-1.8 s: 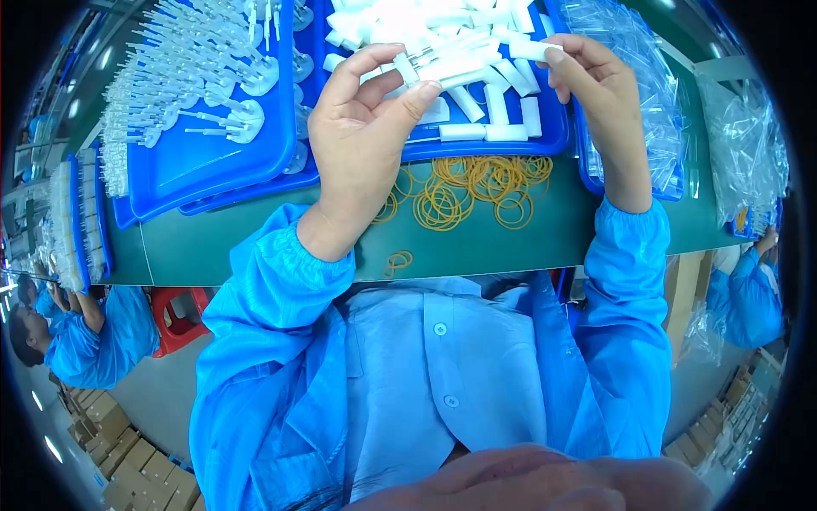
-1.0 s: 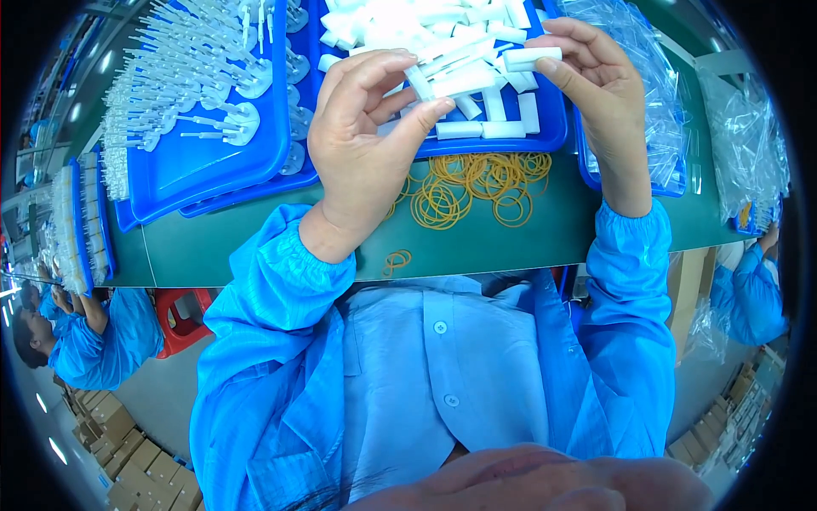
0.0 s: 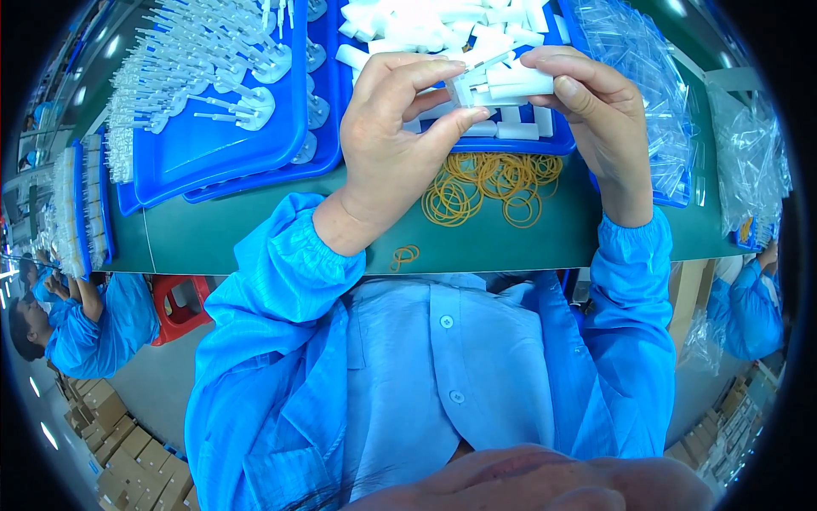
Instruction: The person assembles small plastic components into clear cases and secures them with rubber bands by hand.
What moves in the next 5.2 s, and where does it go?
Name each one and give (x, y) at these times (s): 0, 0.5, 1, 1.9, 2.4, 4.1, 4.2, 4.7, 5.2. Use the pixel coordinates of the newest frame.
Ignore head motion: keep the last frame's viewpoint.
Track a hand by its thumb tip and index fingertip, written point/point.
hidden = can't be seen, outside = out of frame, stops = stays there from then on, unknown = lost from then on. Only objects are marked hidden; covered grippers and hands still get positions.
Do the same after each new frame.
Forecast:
white pronged plastic holder: (480, 87) (477, 86) (433, 55) (469, 78) (479, 90) (490, 98) stops
white foam sleeve: (518, 82) (492, 87) (454, 54) (488, 85) (496, 97) hidden hidden hidden hidden
white foam sleeve: hidden hidden (531, 75) (552, 60) (547, 73) (535, 90) (533, 90) (520, 91) (500, 93)
left hand: (467, 112)/(458, 67) (480, 117)/(467, 72) (438, 80)/(406, 34) (470, 108)/(447, 57) (474, 114)/(458, 68) (475, 124)/(468, 78) (479, 124)/(467, 76) (477, 120)/(463, 76) (483, 122)/(474, 67)
right hand: (566, 76)/(538, 59) (546, 89)/(528, 72) (534, 88)/(540, 68) (572, 67)/(563, 45) (574, 82)/(558, 61) (566, 88)/(549, 70) (568, 87)/(551, 69) (558, 89)/(543, 69) (536, 99)/(529, 80)

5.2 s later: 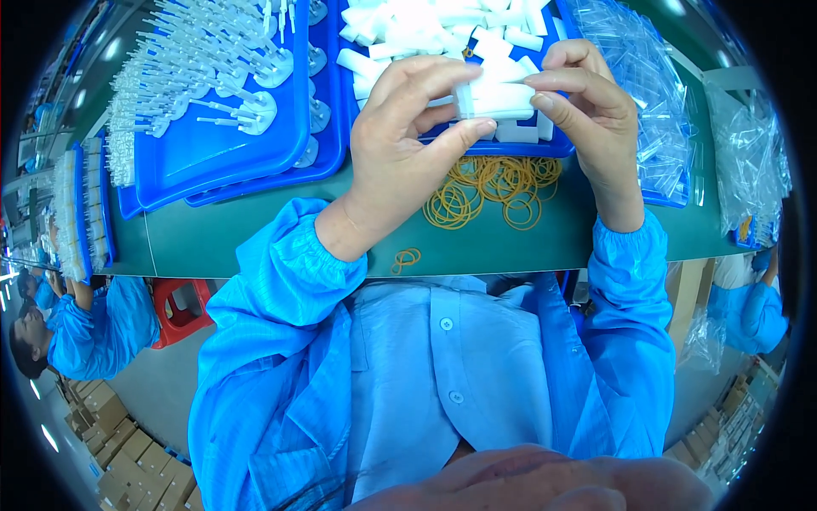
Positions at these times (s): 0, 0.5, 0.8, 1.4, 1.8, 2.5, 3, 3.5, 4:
white pronged plastic holder: (490, 97) (478, 80) (481, 86) (481, 76) (475, 73) (465, 68) stops
clear plastic case: hidden hidden hidden hidden hidden (560, 41) (553, 69) (556, 63) (560, 71)
left hand: (484, 126)/(476, 71) (441, 85)/(455, 55) (436, 88)/(448, 59) (437, 80)/(440, 53) unknown
right hand: (537, 103)/(530, 84) (583, 91)/(584, 56) (535, 117)/(546, 72) (659, 130)/(666, 104) (662, 125)/(666, 106) (583, 59)/(582, 43) (575, 72)/(567, 48) (591, 74)/(572, 47) (598, 83)/(581, 54)

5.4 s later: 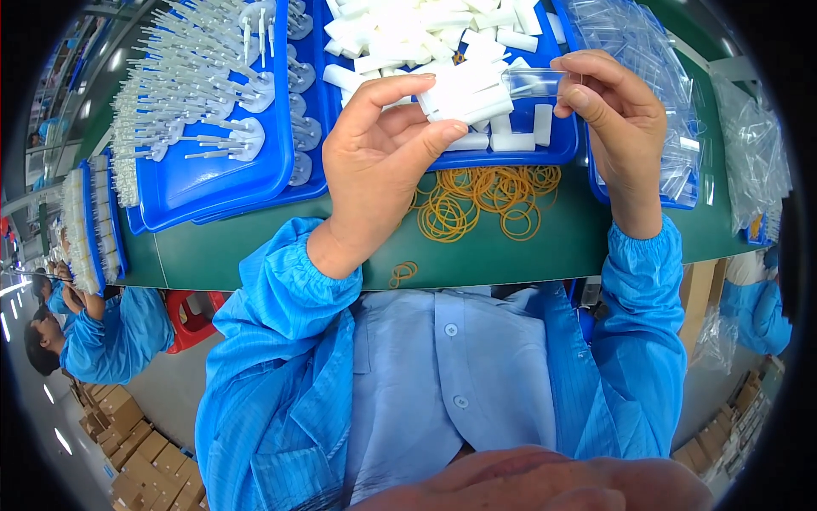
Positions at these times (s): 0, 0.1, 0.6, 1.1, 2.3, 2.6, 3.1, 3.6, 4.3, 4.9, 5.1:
white pronged plastic holder: (465, 95) (464, 95) (450, 83) (444, 82) (457, 92) (458, 93) (449, 97) (443, 100) (439, 94) stops
clear plastic case: (536, 83) (535, 83) (553, 75) (580, 69) (541, 83) (527, 93) (514, 94) (506, 100) stops
left hand: (455, 133)/(434, 81) (458, 131)/(438, 77) (443, 122)/(422, 67) (432, 117)/(411, 67) (421, 101)/(432, 68) (422, 102)/(436, 75) (450, 122)/(439, 85) (454, 117)/(429, 82) (454, 114)/(441, 83) (457, 118)/(445, 93) (459, 119)/(449, 95)
right hand: (571, 91)/(561, 63) (569, 93)/(561, 64) (595, 81)/(575, 48) (612, 72)/(591, 34) (582, 96)/(572, 60) (564, 105)/(556, 71) (555, 102)/(544, 69) (546, 109)/(536, 75) stops

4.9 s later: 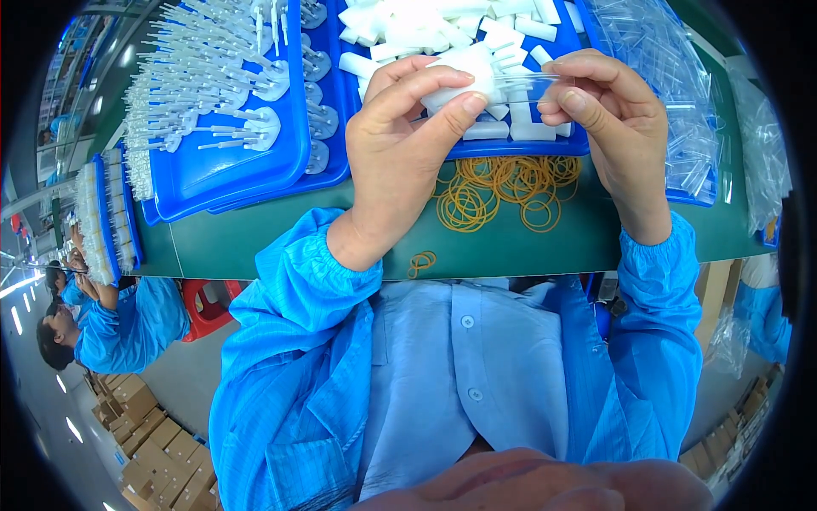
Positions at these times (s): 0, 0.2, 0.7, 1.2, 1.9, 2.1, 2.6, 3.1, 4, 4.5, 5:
white pronged plastic holder: (461, 80) (461, 80) (457, 85) (487, 92) (485, 94) (485, 91) (492, 97) (491, 93) (474, 80) (475, 81) (481, 82)
clear plastic case: (522, 88) (522, 91) (515, 95) (539, 82) (513, 64) (500, 56) (506, 74) (503, 80) (487, 91) (490, 93) hidden
clear plastic case: hidden hidden hidden hidden hidden hidden hidden hidden hidden (663, 70) (594, 41)
left hand: (476, 106)/(464, 81) (479, 107)/(468, 83) (473, 107)/(467, 87) (491, 120)/(473, 87) (491, 123)/(455, 105) (490, 122)/(456, 107) (465, 102)/(471, 105) (458, 97)/(470, 101) (462, 111)/(433, 68) (468, 112)/(446, 69) (470, 116)/(451, 72)
right hand: (566, 93)/(552, 64) (566, 95)/(551, 67) (565, 99)/(550, 76) (582, 71)/(571, 46) (569, 67)/(564, 36) (542, 109)/(554, 26) (476, 126)/(558, 34) (493, 129)/(525, 32) (668, 62)/(675, 44) (663, 86)/(673, 52) (615, 63)/(596, 19)

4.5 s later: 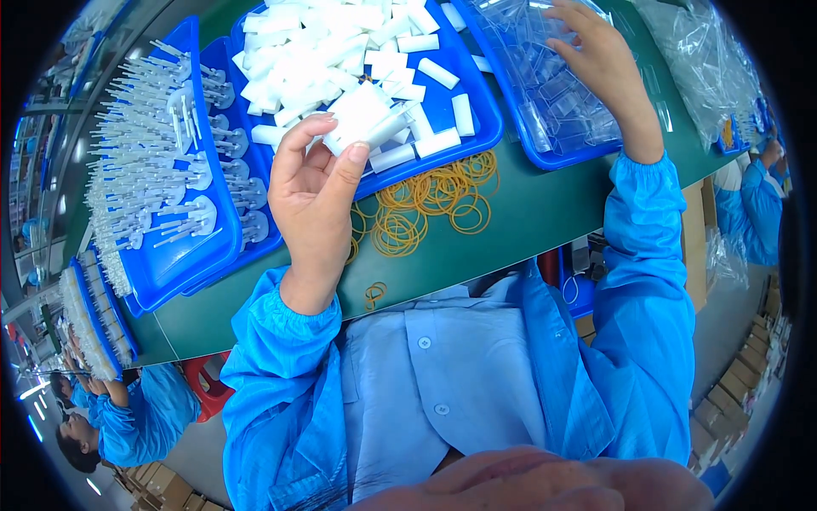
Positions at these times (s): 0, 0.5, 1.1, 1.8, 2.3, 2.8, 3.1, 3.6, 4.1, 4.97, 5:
white pronged plastic holder: (364, 119) (369, 117) (375, 125) (369, 122) (362, 120) (351, 123) (351, 124) (351, 126) (356, 131) (391, 137) (393, 136)
clear plastic case: (551, 32) (461, 36) (446, 57) (435, 85) (426, 87) (413, 106) (409, 112) (408, 115) (412, 112) (398, 101) (398, 100)
left hand: (366, 149)/(335, 117) (369, 152)/(340, 118) (373, 154)/(344, 116) (374, 152)/(343, 116) (370, 150)/(341, 118) (369, 144)/(355, 121) (371, 143)/(360, 124) (374, 149)/(366, 130) (381, 150)/(365, 133) (386, 154)/(369, 150) (386, 154)/(371, 150)
right hand: (557, 47)/(556, 9) (485, 48)/(458, 13) (480, 49)/(446, 33) (469, 68)/(436, 59) (457, 77)/(426, 67) (443, 105)/(415, 81) (438, 110)/(411, 88) (438, 111)/(409, 93) (440, 105)/(409, 90) (418, 90)/(397, 52) (414, 94)/(395, 44)

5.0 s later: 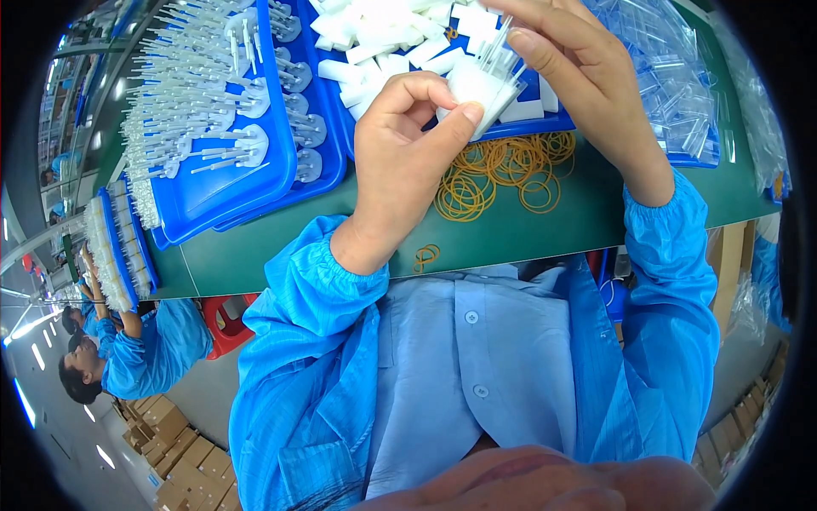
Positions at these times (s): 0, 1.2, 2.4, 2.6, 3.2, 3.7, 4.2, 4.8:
white pronged plastic holder: (480, 92) (477, 76) (461, 73) (464, 68) (425, 72) (437, 72) stops
clear plastic case: (495, 54) (494, 65) (476, 70) (479, 66) (444, 78) hidden hidden hidden
clear plastic case: hidden hidden hidden hidden hidden (582, 7) (543, 35) (537, 37)
left hand: (469, 109)/(453, 102) (442, 102)/(442, 86) (450, 103)/(439, 85) (454, 96)/(441, 79) (431, 99)/(399, 67) (450, 105)/(419, 62) stops
right hand: (515, 51)/outside (476, 112)/(530, 16) (489, 107)/(484, 22) (493, 105)/(488, 19) (611, 5)/outside (616, 15)/outside (578, 28)/(543, 6) (575, 36)/(549, 8)

